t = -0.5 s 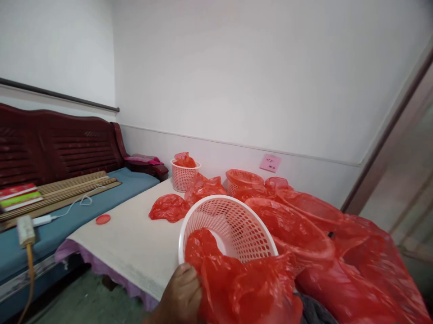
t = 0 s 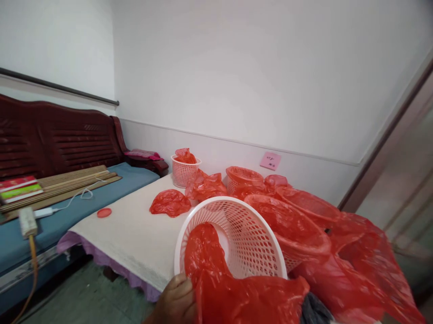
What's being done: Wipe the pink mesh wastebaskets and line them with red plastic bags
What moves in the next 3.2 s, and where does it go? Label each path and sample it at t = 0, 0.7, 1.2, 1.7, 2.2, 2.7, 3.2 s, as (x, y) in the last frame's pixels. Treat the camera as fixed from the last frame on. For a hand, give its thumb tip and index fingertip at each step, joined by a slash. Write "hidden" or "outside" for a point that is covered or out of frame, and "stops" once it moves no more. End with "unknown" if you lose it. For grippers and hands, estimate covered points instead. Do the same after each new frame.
pink mesh wastebasket: (231, 248) (224, 249) (232, 254) (235, 259) stops
red plastic bag: (233, 288) (229, 232) (235, 240) (238, 237) (241, 255) (228, 229) (228, 232)
left hand: (197, 304)/(197, 316) (206, 245)/(203, 243) (225, 236)/(224, 214) (219, 256)/(222, 255) (231, 253)/(228, 242) (212, 207)/(206, 210) (207, 216)/(204, 204)

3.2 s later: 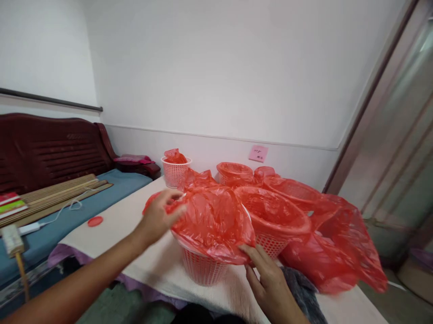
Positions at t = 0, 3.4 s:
pink mesh wastebasket: (206, 248) (229, 263)
red plastic bag: (211, 223) (231, 263)
left hand: (188, 211)/(188, 200) (222, 321)/outside

